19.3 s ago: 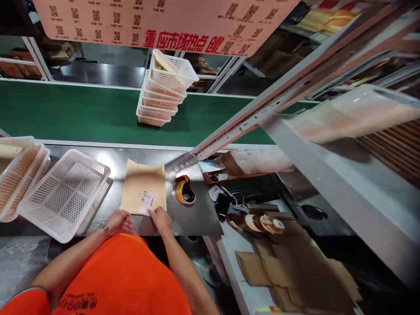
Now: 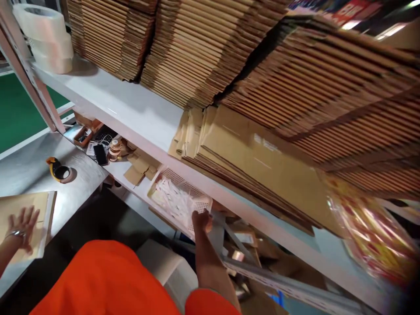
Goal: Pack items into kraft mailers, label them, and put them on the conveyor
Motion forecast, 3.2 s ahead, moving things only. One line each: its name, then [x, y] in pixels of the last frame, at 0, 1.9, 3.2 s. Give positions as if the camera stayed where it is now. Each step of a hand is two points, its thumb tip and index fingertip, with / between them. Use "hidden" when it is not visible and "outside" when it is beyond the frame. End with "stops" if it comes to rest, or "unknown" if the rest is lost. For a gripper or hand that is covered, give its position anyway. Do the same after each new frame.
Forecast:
kraft mailer: [24, 225] [23, 220] outside
left hand: [25, 252]/[38, 215] outside/[0, 240] outside
right hand: [199, 202]/[201, 203] [50, 222]/[57, 195] outside

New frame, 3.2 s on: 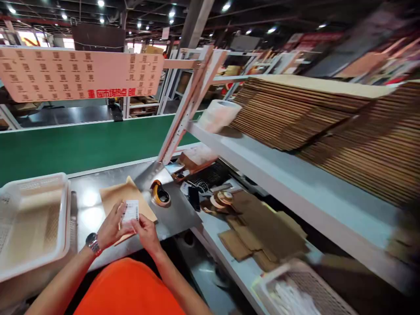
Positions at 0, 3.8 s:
white shipping label: [131, 213] [132, 222]
left hand: [130, 228]/[130, 205] [125, 241]/[126, 243]
right hand: [131, 218]/[130, 223] [139, 226]/[140, 228]

